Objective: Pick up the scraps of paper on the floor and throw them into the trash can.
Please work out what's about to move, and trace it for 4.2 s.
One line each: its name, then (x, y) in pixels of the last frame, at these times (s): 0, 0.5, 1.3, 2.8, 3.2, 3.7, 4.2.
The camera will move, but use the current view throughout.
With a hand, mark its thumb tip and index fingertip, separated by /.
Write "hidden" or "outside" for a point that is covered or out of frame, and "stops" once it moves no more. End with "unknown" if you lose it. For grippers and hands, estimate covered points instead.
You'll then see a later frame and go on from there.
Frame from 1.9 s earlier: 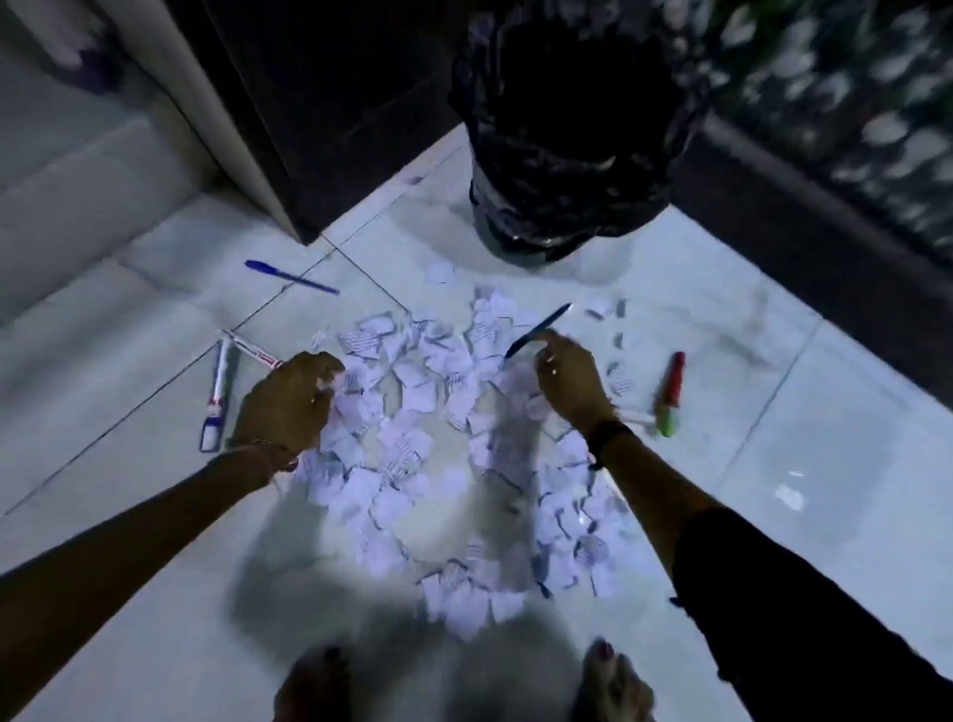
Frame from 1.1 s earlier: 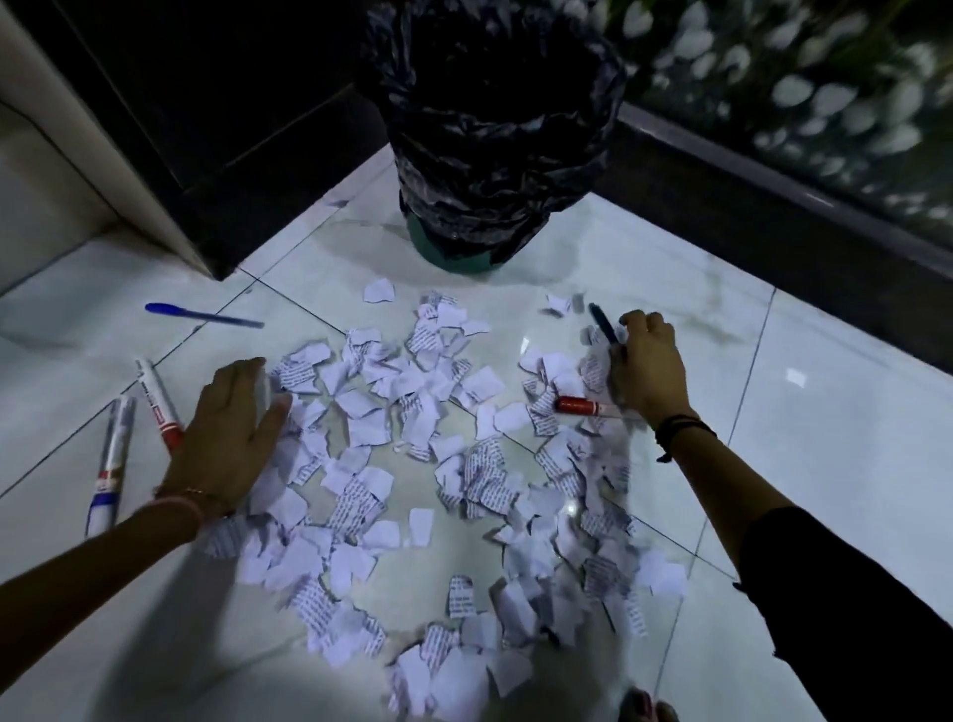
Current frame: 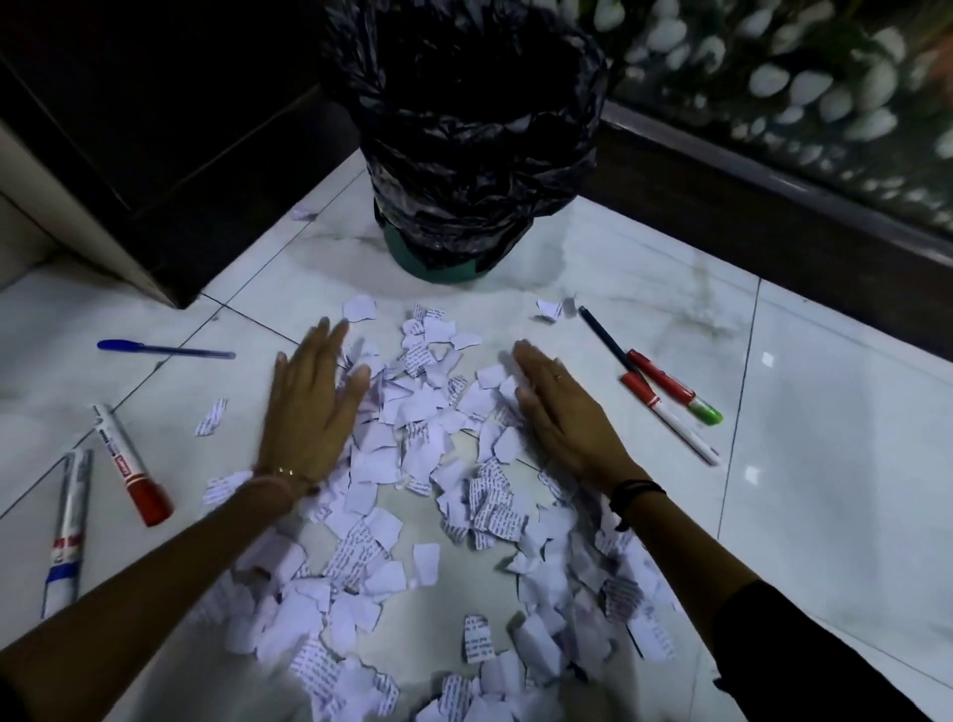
torn white paper scraps: (439, 484) (435, 475) (431, 526) outside (469, 76) (407, 530) (380, 661)
left hand: (361, 365)/(345, 318) (426, 352)/(425, 311) (392, 592)/(384, 418) outside (445, 57)/(449, 17) (392, 188)/(395, 182) (242, 566)/(201, 508)
right hand: (524, 386)/(524, 342) (451, 361)/(444, 324) (494, 557)/(463, 413) outside (491, 67)/(496, 25) (440, 197)/(431, 203) (350, 479)/(357, 421)

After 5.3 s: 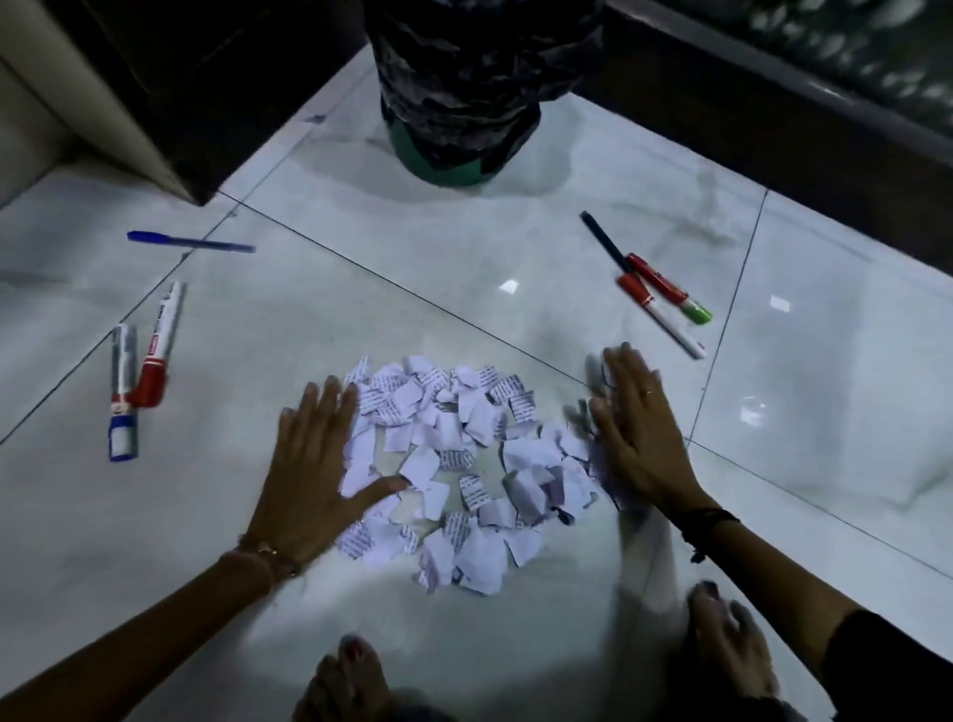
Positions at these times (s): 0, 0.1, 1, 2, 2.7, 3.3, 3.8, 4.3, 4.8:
torn white paper scraps: (454, 462) (462, 461) (454, 406) (466, 282) outside (449, 333) (461, 392) (485, 422) (472, 400)
left hand: (401, 479)/(351, 387) (436, 480)/(397, 390) (455, 498)/(422, 365) (385, 271)/(406, 257) outside outside (450, 390)/(447, 334) (473, 488)/(443, 337) (472, 452)/(460, 365)
right hand: (598, 399)/(606, 351) (555, 423)/(555, 371) (461, 475)/(460, 367) (477, 267)/(491, 271) outside outside (451, 371)/(443, 331) (539, 553)/(547, 388) (470, 445)/(462, 351)

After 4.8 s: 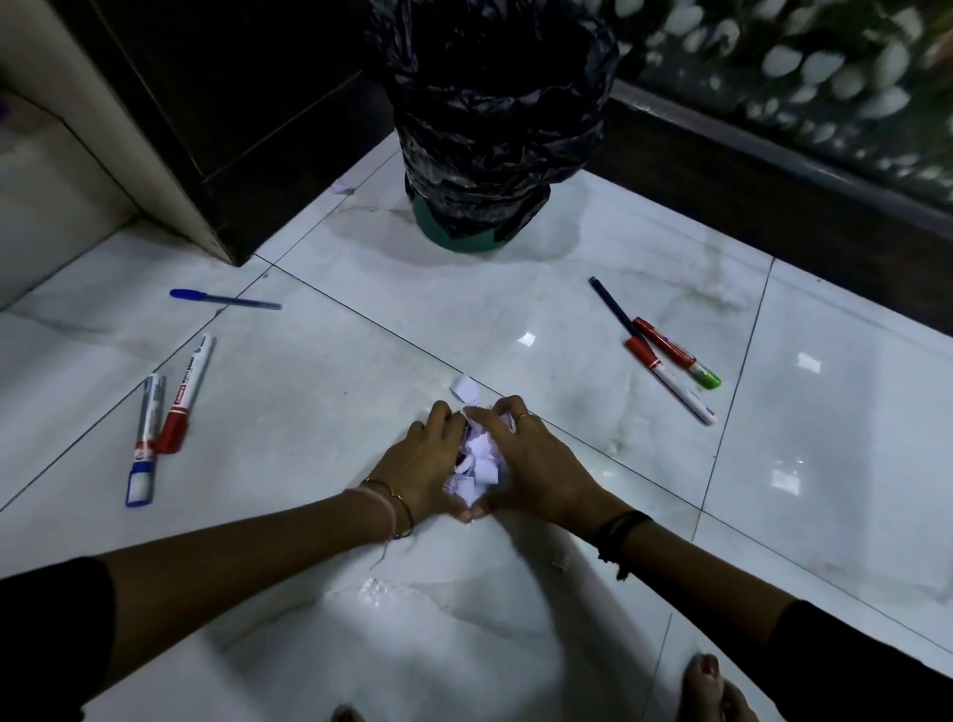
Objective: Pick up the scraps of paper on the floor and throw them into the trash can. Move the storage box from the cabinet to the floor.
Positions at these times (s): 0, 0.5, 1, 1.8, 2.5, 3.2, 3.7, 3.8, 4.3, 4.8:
torn white paper scraps: (476, 459) (462, 434) (469, 107) (462, 382) (487, 439) (431, 449) (416, 358) (423, 251) (479, 109) (479, 109)
left hand: (474, 512)/(466, 423) (442, 441)/(445, 424) (446, 122)/(435, 96) (488, 53)/(492, 42) (477, 443)/(489, 418) (442, 449)/(447, 448) (424, 356)/(426, 351) (433, 249)/(435, 236) outside unknown
right hand: (473, 505)/(468, 409) (471, 449)/(484, 440) (484, 156)/(475, 132) (518, 75)/(513, 78) (545, 546)/(526, 471) (509, 453)/(506, 438) (486, 352)/(489, 351) (488, 234)/(491, 234) outside unknown

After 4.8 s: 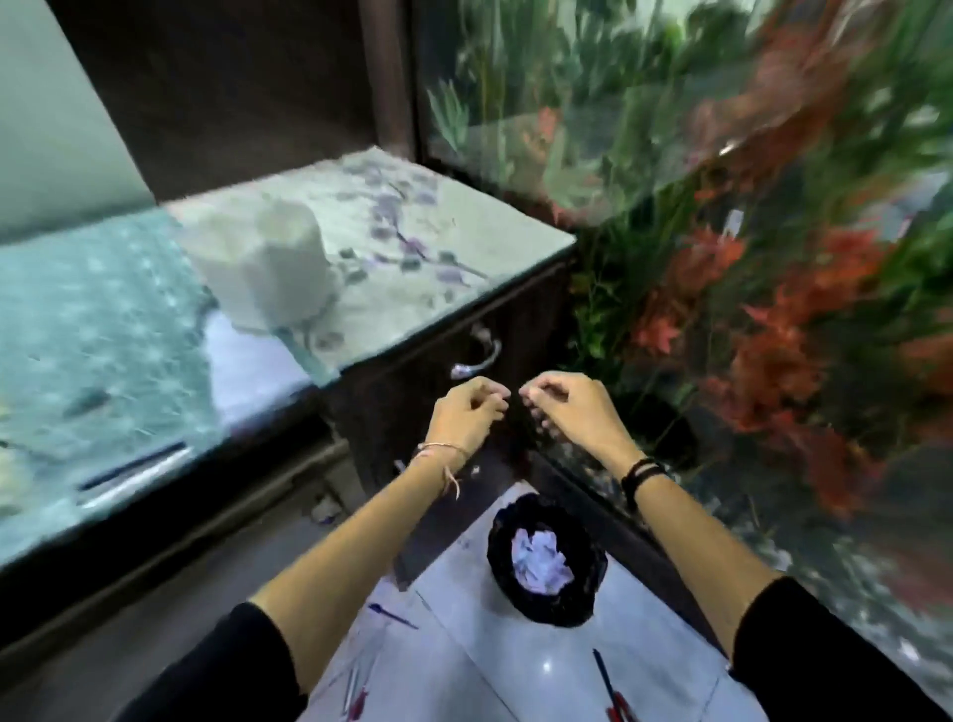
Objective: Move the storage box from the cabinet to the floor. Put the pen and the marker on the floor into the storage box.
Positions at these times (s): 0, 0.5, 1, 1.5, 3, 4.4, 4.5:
white storage box: (261, 260) (243, 245) (310, 260) (503, 637) (469, 679) stops
white marker with blue cap: (350, 689) (350, 689) (350, 689) (350, 689) (361, 707) (442, 655) (442, 655)
thick white marker with red cap: (362, 694) (362, 694) (362, 694) (362, 694) (382, 702) (444, 633) (444, 633)
left hand: (493, 403)/(509, 400) (194, 286)/(206, 274) (220, 339)/(221, 320) (456, 706)/(444, 671) outside/(355, 718) (414, 638)/(409, 626) (415, 644)/(409, 638)
right hand: (534, 390)/(526, 397) (277, 263)/(278, 224) (317, 300)/(363, 298) (519, 695)/(536, 681) (399, 708)/(384, 700) (511, 700)/(514, 680) (520, 700)/(519, 686)

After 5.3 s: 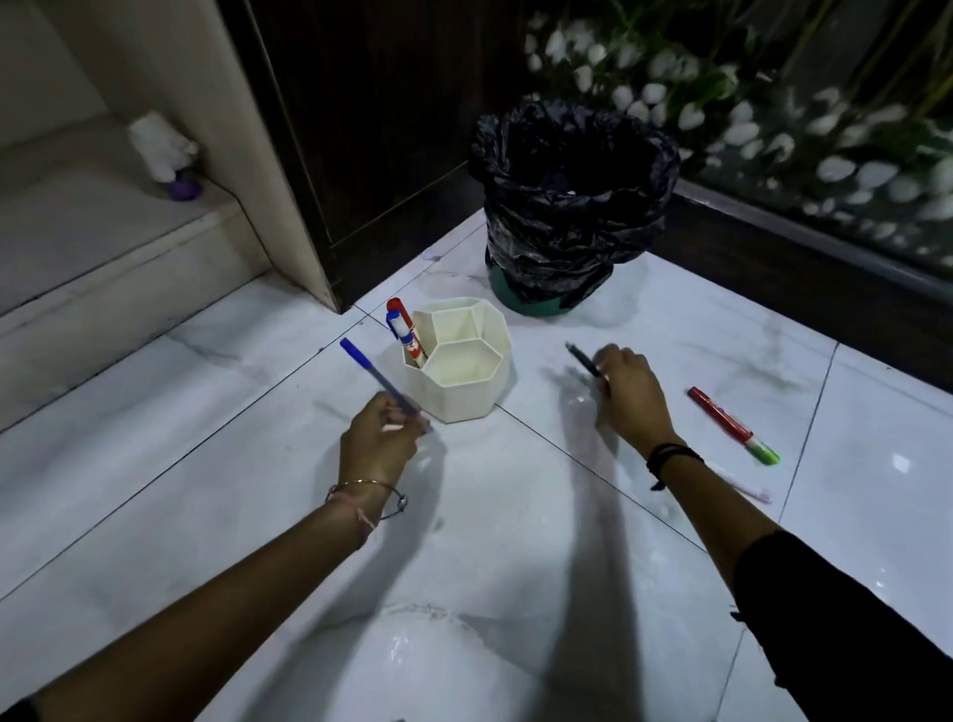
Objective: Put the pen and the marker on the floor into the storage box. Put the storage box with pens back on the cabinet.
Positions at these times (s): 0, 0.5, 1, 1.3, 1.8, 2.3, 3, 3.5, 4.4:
white storage box: (457, 359) (457, 359) (457, 359) (457, 359) (457, 359) (457, 359) (452, 352) outside hidden
blue pen: (383, 381) (437, 350) (469, 374) stops
black pen: (587, 362) (481, 364) hidden hidden hidden hidden (453, 396) stops
slim white marker with red cap: (733, 484) (733, 484) (733, 484) (711, 482) (581, 337) (438, 295) (422, 358) stops
red marker with green end: (733, 426) (733, 426) (709, 411) (711, 432) (615, 309) (507, 291) (446, 342) stops
left hand: (430, 418)/(420, 406) (454, 360)/(443, 341) (642, 442)/(647, 423) (676, 475)/(684, 456) (556, 332)/(558, 321) (435, 283)/(431, 267) (375, 380)/(363, 371) outside unknown
right hand: (604, 384)/(602, 365) (494, 347)/(497, 326) (714, 430)/(708, 414) (741, 459)/(739, 441) (637, 331)/(630, 319) (518, 275)/(507, 268) (460, 392)/(493, 364) outside unknown

